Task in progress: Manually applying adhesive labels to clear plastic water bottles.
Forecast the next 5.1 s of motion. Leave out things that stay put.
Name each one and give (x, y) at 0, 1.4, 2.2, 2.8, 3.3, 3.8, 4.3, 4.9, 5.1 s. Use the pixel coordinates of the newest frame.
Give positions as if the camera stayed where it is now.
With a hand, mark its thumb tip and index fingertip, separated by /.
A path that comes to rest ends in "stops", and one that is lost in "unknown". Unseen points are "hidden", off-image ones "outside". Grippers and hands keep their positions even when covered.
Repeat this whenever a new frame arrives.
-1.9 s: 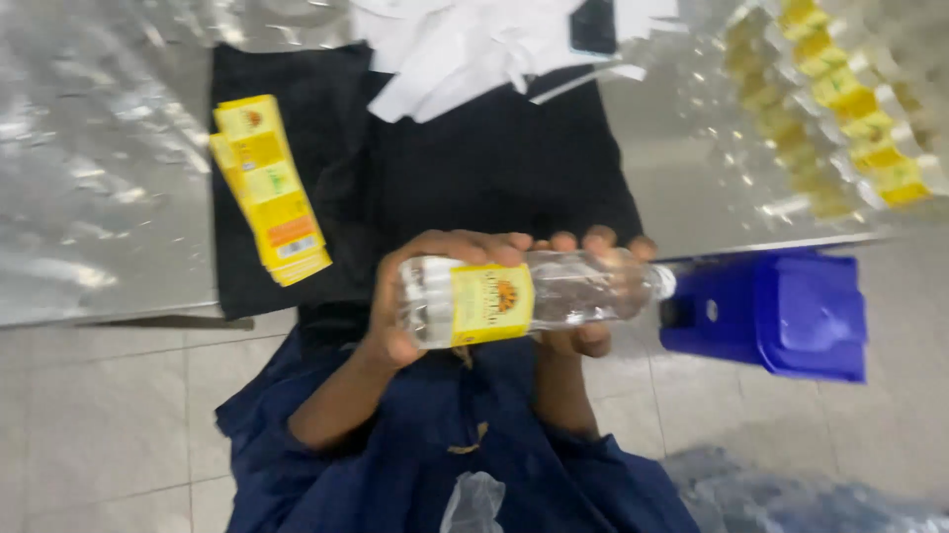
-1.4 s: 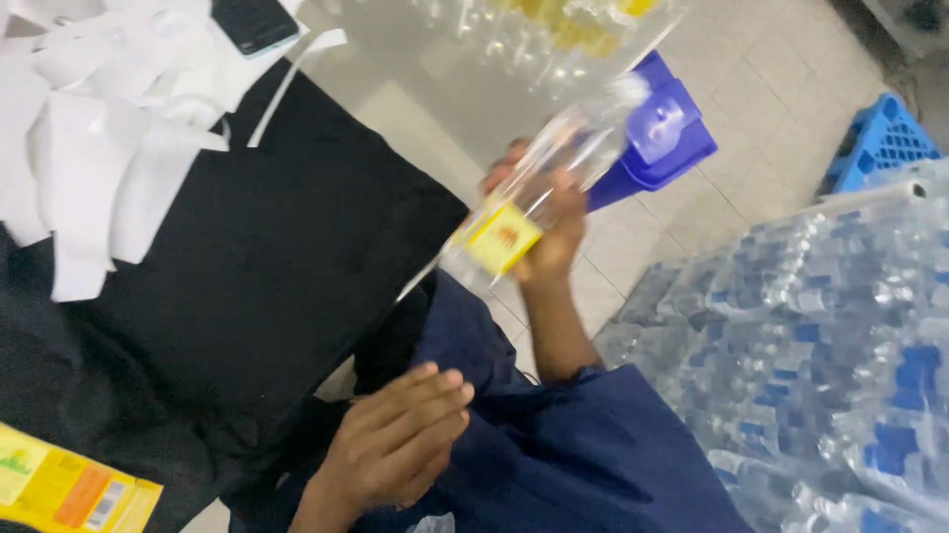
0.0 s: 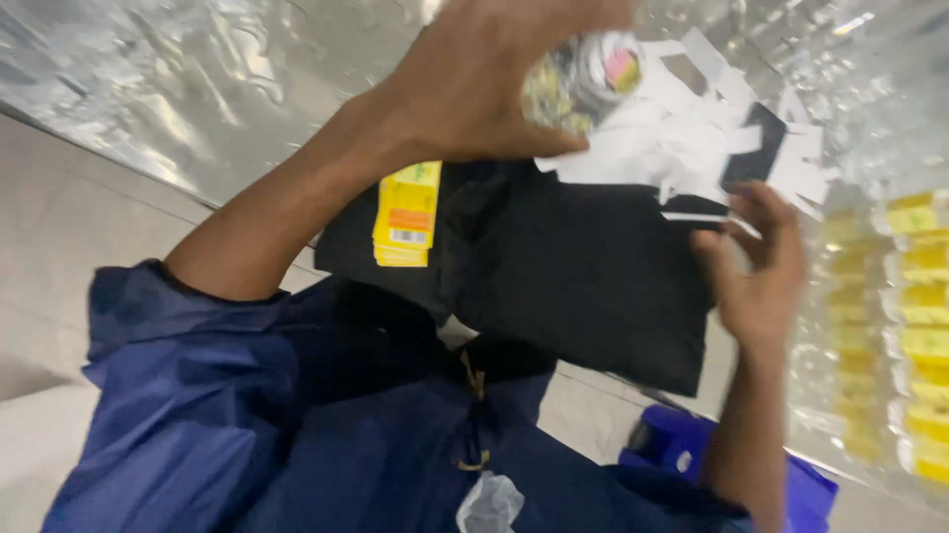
yellow adhesive label: (412, 200) (414, 120) (433, 178) (430, 252) (493, 295) (426, 152) (679, 27) (733, 60) (755, 61)
white backing paper strip: hidden hidden hidden hidden (497, 309) (675, 97) hidden hidden hidden
right hand: (719, 228)/(764, 193) (554, 328)/(610, 310) (439, 265)/(489, 248) (460, 310)/(469, 273) (549, 303)/(544, 293) (784, 72)/(777, 65) (699, 12)/(697, 6) (756, 51)/(748, 54) (766, 53)/(767, 54)

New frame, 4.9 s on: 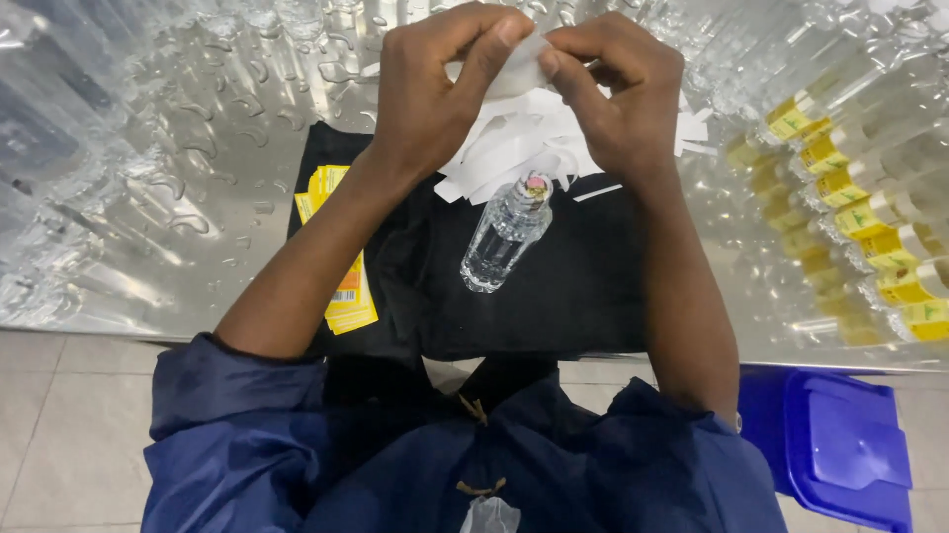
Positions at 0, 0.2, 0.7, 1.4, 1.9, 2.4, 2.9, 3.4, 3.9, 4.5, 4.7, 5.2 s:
clear plastic water bottle: (504, 234) (504, 234) (504, 234) (504, 234) (504, 234) (510, 252) (500, 283) stops
yellow adhesive label: (516, 67) (535, 62) (549, 59) (538, 96) (663, 121) (678, 181) (659, 230) (556, 275) (485, 294) (489, 329) (489, 329) (496, 320)
left hand: (514, 27)/(521, 29) (545, 34)/(539, 18) (557, 66)/(563, 14) (557, 78)/(581, 74) (341, 66)/(332, 42) (545, 241)/(499, 179) (589, 243)/(583, 228) (535, 274)/(530, 269) (484, 300)/(483, 300) (472, 319)/(458, 308) stops
right hand: (542, 53)/(542, 56) (556, 50)/(560, 50) (579, 56)/(564, 51) (557, 111)/(554, 106) (744, 157)/(741, 149) (752, 199)/(742, 182) (722, 255)/(681, 224) (599, 265)/(649, 216) (574, 332)/(600, 292) (566, 324)/(591, 294) (565, 327)/(590, 295) (586, 305)/(603, 292)

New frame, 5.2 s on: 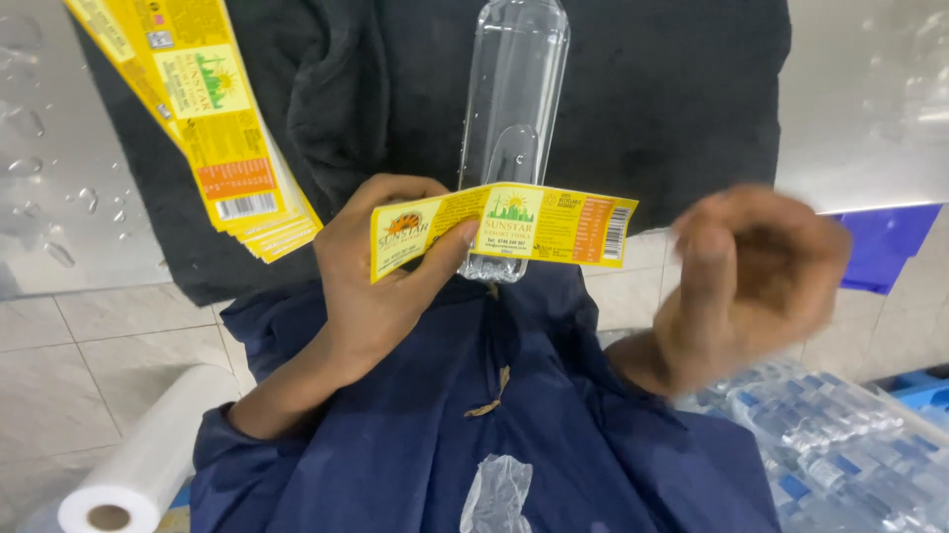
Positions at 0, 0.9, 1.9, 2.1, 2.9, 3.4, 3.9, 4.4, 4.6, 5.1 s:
clear plastic water bottle: (509, 130) (697, 158) (691, 278) (679, 269) (703, 233) (699, 186) (705, 220) (704, 225) (706, 233) (696, 230)
yellow adhesive label: (501, 225) (505, 223) (568, 357) (560, 375) (608, 382) (582, 274) (569, 264) (557, 257) (557, 263) (543, 261)
left hand: (471, 220)/(445, 204) (579, 289)/(500, 238) (548, 329)/(539, 343) (540, 333)/(530, 362) (585, 367)/(560, 361) (567, 303)/(509, 144) (555, 291)/(578, 186) (592, 313)/(582, 196) (585, 321)/(576, 208) (576, 298)/(581, 207)
right hand: (661, 213)/(699, 191) (659, 261)/(805, 149) (729, 341)/(897, 281) (726, 311)/(849, 230) (749, 249)/(867, 174) (764, 235)/(864, 137) (758, 299)/(882, 199) (752, 308)/(895, 210) (749, 319)/(899, 240) (733, 320)/(881, 235)

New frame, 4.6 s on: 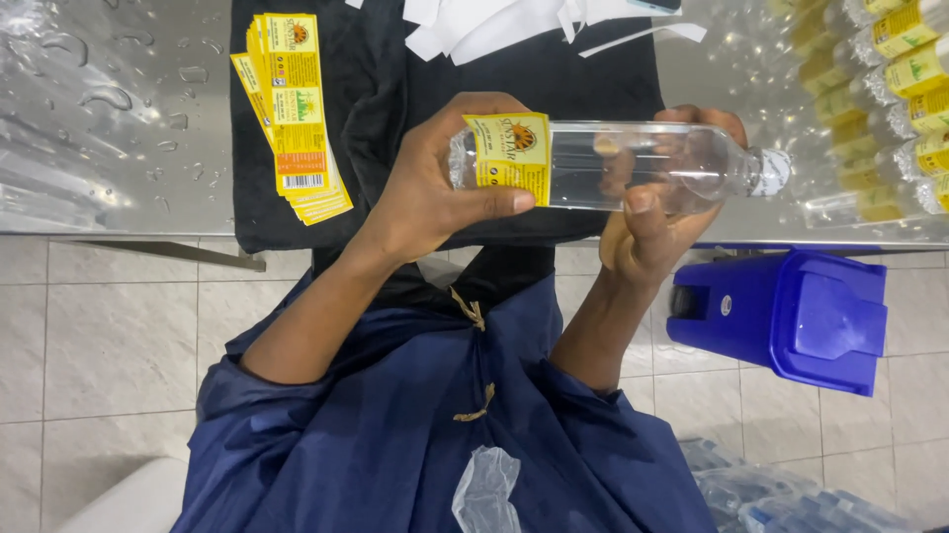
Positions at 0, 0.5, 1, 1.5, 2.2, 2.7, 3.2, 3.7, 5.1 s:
clear plastic water bottle: (611, 166) (603, 165) (606, 163) (598, 162) (589, 176) (591, 149) (591, 249) (558, 330) (414, 256)
yellow adhesive label: (510, 158) (502, 161) (506, 154) (500, 148) (485, 196) (497, 191) (499, 187) (478, 264) (442, 240)
left hand: (531, 201)/(519, 123) (524, 186)/(523, 123) (510, 163)/(522, 124) (520, 164)/(518, 124) (467, 125)/(473, 101) (504, 232)/(496, 130) (356, 183)/(500, 190) (389, 227)/(512, 198) (366, 279)/(368, 192)
right hand: (635, 191)/(702, 127) (625, 191)/(693, 126) (624, 189)/(688, 127) (616, 189)/(684, 124) (606, 215)/(671, 109) (626, 130)/(653, 77) (611, 336)/(694, 287) (570, 402)/(646, 405) (514, 244)/(503, 250)

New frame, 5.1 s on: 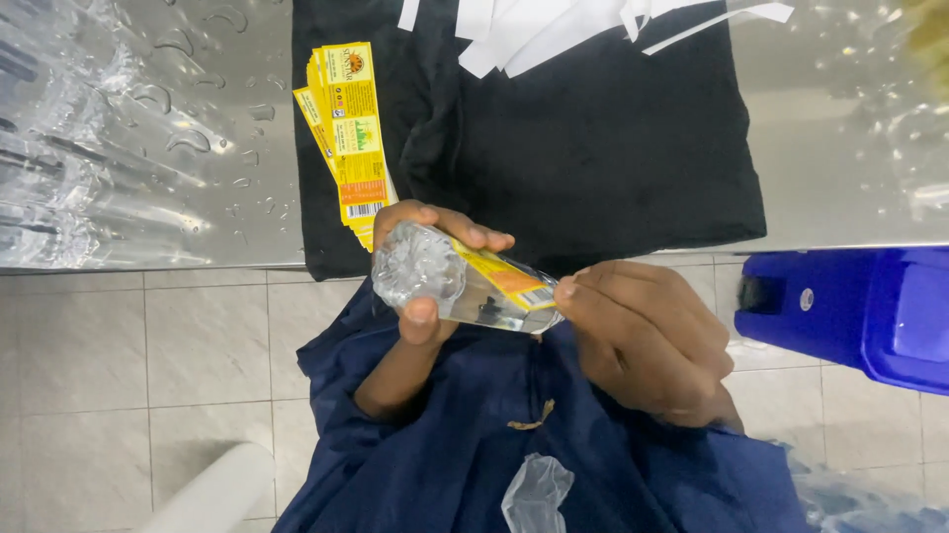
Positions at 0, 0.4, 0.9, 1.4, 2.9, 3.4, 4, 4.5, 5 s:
clear plastic water bottle: (472, 284) (465, 282) (474, 283) (511, 286) hidden hidden hidden hidden hidden
clear plastic water bottle: hidden hidden hidden hidden hidden outside (596, 142) (547, 149) (535, 143)
yellow adhesive label: (501, 274) (493, 280) (482, 280) (467, 261) hidden hidden hidden hidden hidden
yellow adhesive label: (356, 133) (356, 133) (356, 133) (356, 133) (356, 133) (356, 133) (356, 133) (331, 78) (335, 121)
left hand: (427, 310)/(425, 222) (411, 300)/(416, 216) (386, 312)/(458, 203) (411, 296)/(486, 218) unknown
right hand: (577, 284)/(566, 289) (586, 397)/(593, 318) (504, 346)/(514, 266) (647, 427)/(574, 375) outside (708, 64)/outside (556, 162)/(659, 83) (536, 104)/(596, 63) (408, 181)/(431, 124)

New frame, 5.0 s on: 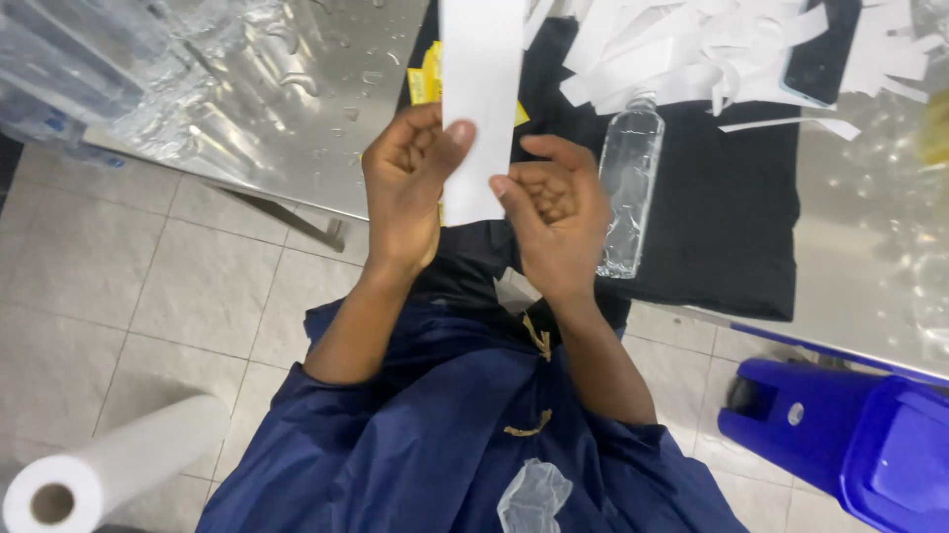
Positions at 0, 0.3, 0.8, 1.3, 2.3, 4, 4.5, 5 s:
yellow adhesive label: (480, 104) (518, 108) (454, 106) (601, 166) (585, 235) (415, 101) (384, 119) (358, 134)
left hand: (463, 120)/(464, 110) (521, 191)/(515, 181) (522, 198)/(523, 187) (515, 317)/(557, 173) (573, 240)/(582, 214) (350, 103)/(357, 85) unknown
right hand: (499, 179)/(536, 137) (550, 198)/(575, 169) (541, 227)/(540, 185) (595, 217)/(594, 200) (553, 251)/(579, 189) (898, 18)/outside (880, 24)/(860, 19) (921, 10)/outside

